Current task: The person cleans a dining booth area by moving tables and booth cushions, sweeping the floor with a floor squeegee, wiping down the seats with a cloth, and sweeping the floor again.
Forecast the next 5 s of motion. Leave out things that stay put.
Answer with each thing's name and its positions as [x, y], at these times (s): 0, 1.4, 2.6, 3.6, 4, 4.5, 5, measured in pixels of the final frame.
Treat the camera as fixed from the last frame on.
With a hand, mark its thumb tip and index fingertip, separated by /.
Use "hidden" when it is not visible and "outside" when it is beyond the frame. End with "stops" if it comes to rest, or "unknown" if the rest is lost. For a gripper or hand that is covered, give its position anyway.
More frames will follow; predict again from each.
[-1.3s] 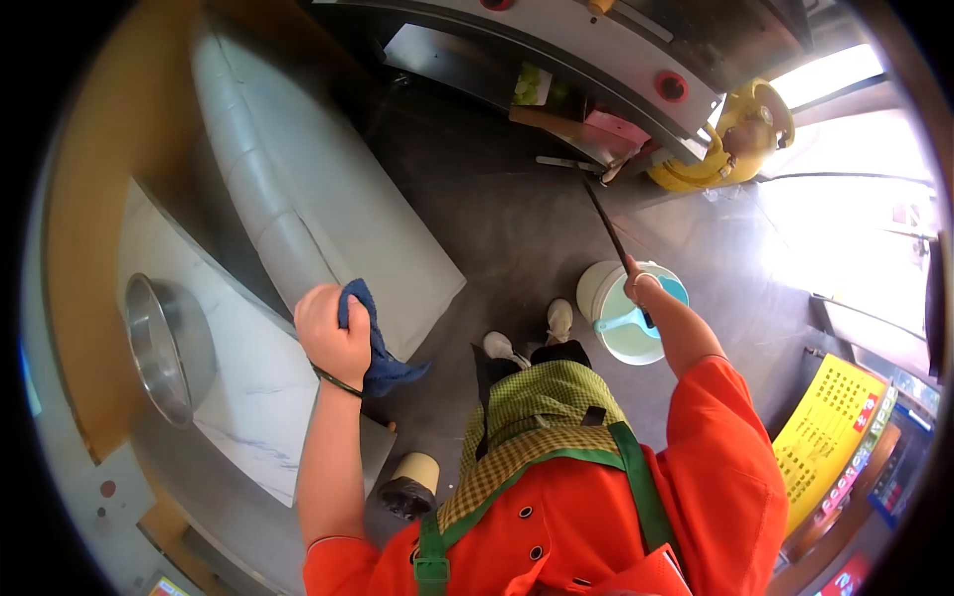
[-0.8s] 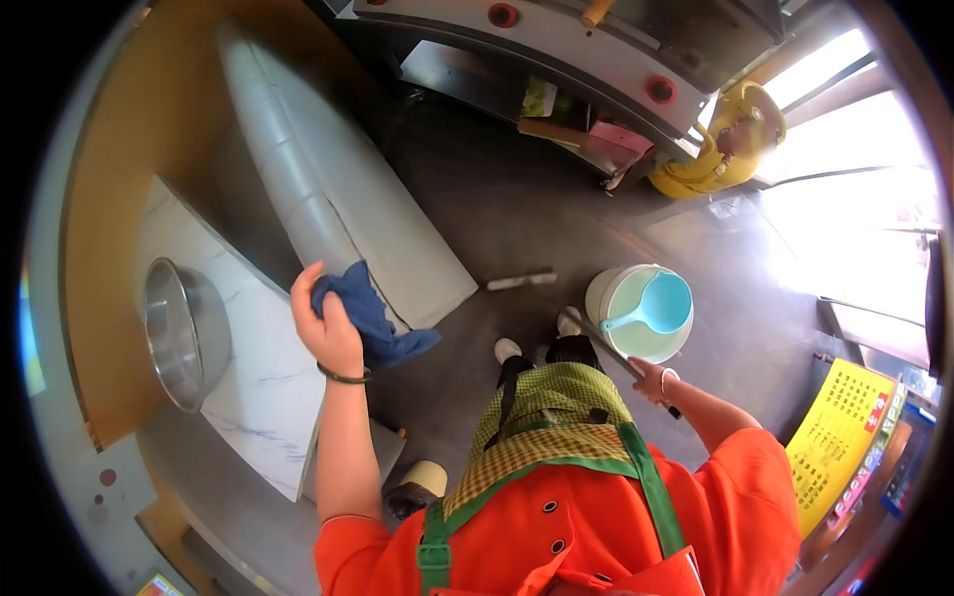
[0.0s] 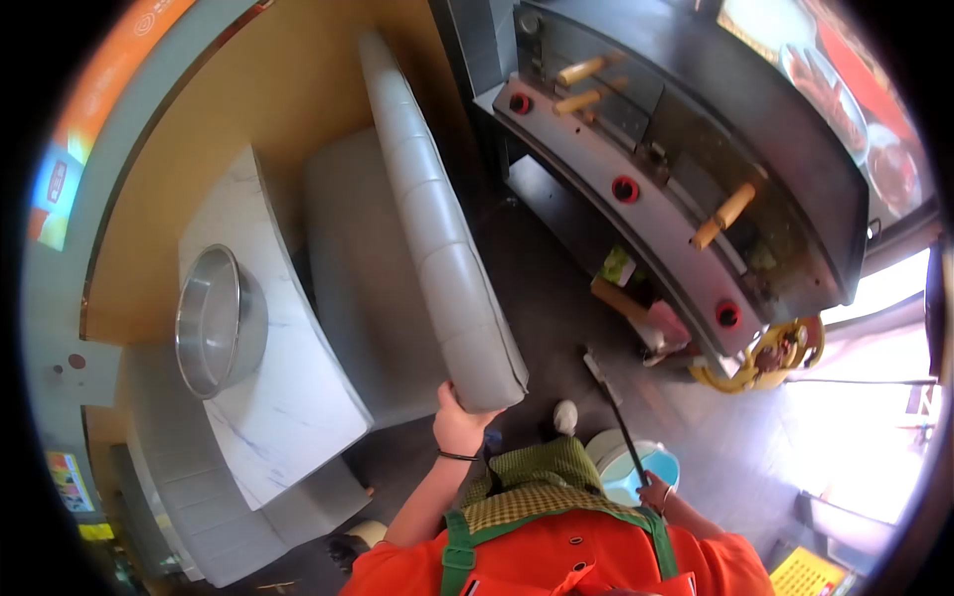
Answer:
long-handled floor broom: [616, 413] [544, 499] [533, 557] outside [518, 545] [597, 469] [493, 583]
blue cleaning cloth: [490, 440] [383, 540] outside outside outside [445, 532] [481, 493]
gray padded booth bench: [402, 268] [483, 237] stops
left hand: [499, 405]/[453, 383] [383, 518]/[379, 512] outside outside outside [443, 531]/[442, 518] [489, 496]/[497, 483]
right hand: [636, 493]/[643, 470] [580, 566]/[576, 543] [536, 594]/[550, 589] outside [530, 591]/[531, 588] [547, 543]/[556, 529] outside

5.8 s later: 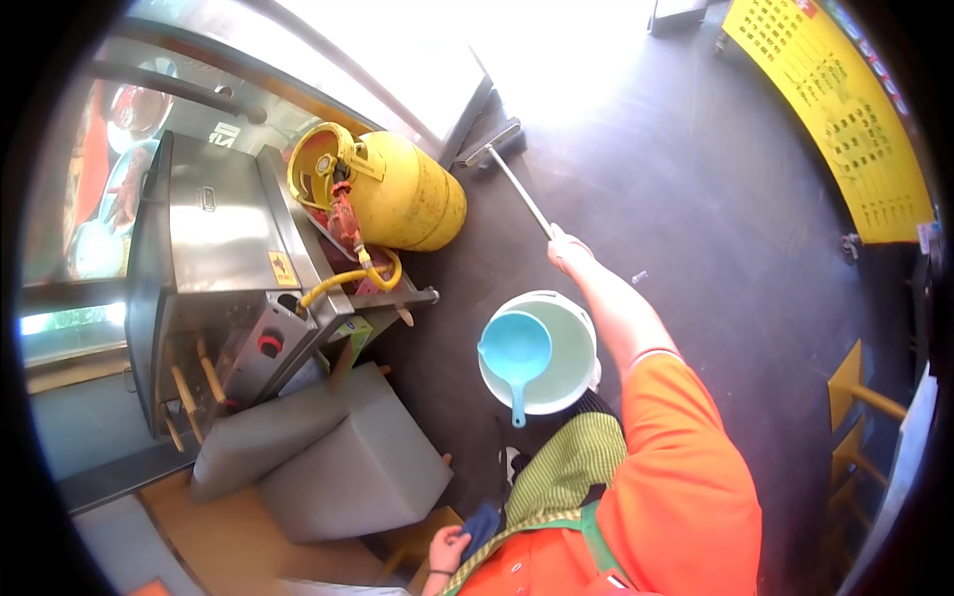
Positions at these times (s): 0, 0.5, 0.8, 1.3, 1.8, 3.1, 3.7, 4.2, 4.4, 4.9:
long-handled floor broom: [514, 182] [638, 305] [670, 459] [665, 543] [739, 474] [848, 403] [745, 534] [719, 543] [715, 511] [679, 549]
blue cleaning cloth: [481, 526] [475, 496] [472, 484] [474, 532] [541, 545] [780, 401] [855, 432] [837, 487] [837, 499] [812, 517]
left hand: [469, 537]/[460, 530] [469, 508]/[462, 499] [461, 491]/[457, 477] [472, 525]/[471, 512] [539, 551]/[535, 537] [785, 403]/[780, 387] [851, 441]/[852, 431] [842, 488]/[842, 484] [835, 503]/[834, 501] [814, 520]/[814, 518]
right hand: [556, 243]/[559, 234] [681, 413]/[682, 391] [661, 554]/[672, 537] outside [702, 538]/[713, 524] [821, 473]/[828, 451] [701, 574]/[704, 569] [727, 535]/[712, 536] [757, 474]/[737, 477] [686, 535]/[672, 535]

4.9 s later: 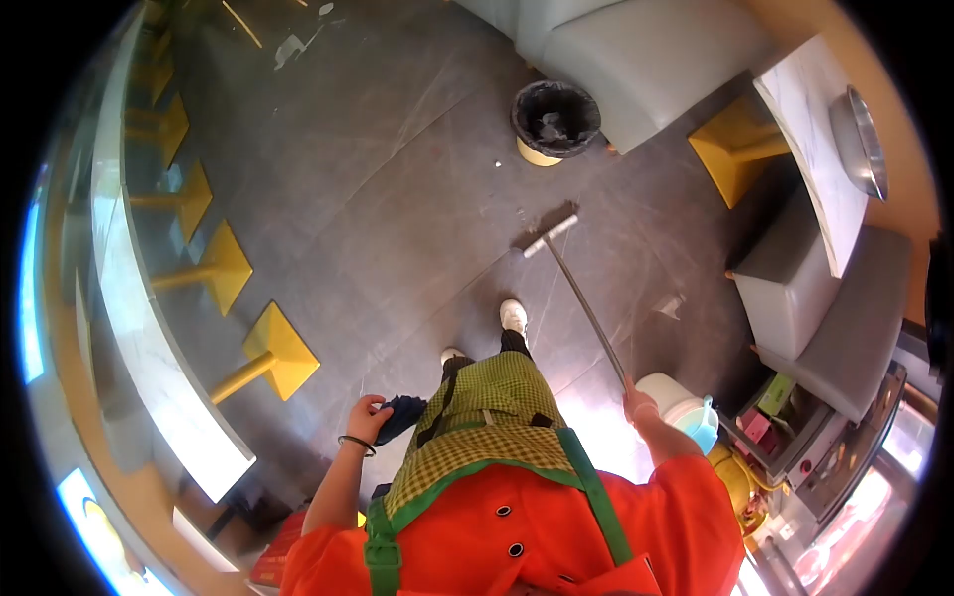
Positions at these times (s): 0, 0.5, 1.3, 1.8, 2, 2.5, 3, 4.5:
long-handled floor broom: [577, 294] [515, 213] [503, 183] [417, 91] [414, 92] [438, 88] [515, 85] [521, 75]
blue cleaning cloth: [400, 416] [404, 414] [381, 368] [308, 175] [322, 174] [312, 164] [339, 148] [369, 147]
left hand: [391, 413]/[383, 403] [392, 416]/[384, 409] [368, 362]/[361, 356] [308, 192]/[304, 188] [314, 169]/[311, 166] [307, 155]/[305, 152] [339, 134]/[336, 131] [366, 141]/[360, 142]
right hand: [626, 398]/[631, 379] [569, 302]/[567, 281] [557, 265]/[552, 242] [456, 152]/[455, 136] [449, 138]/[446, 126] [464, 139]/[464, 127] [543, 156]/[551, 147] [587, 124]/[585, 118]

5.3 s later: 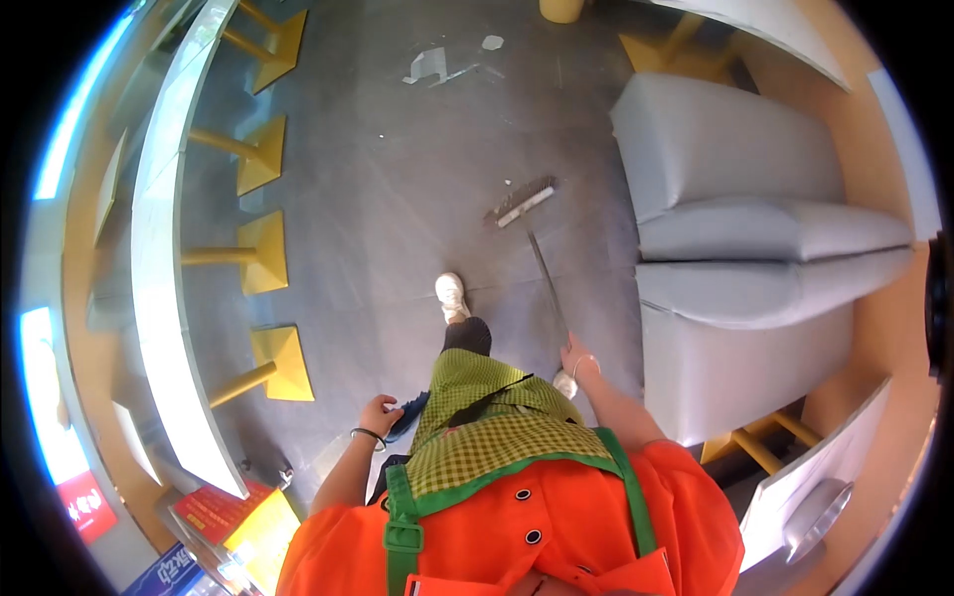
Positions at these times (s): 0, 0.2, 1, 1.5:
long-handled floor broom: [541, 265] [494, 166] [468, 313] [402, 122]
blue cleaning cloth: [408, 414] [356, 371] [313, 359] [272, 285]
left hand: [401, 413]/[394, 404] [350, 373]/[345, 366] [312, 360]/[308, 354] [267, 283]/[267, 280]
right hand: [564, 348]/[571, 331] [515, 229]/[523, 220] [493, 422]/[506, 401] [406, 180]/[420, 170]

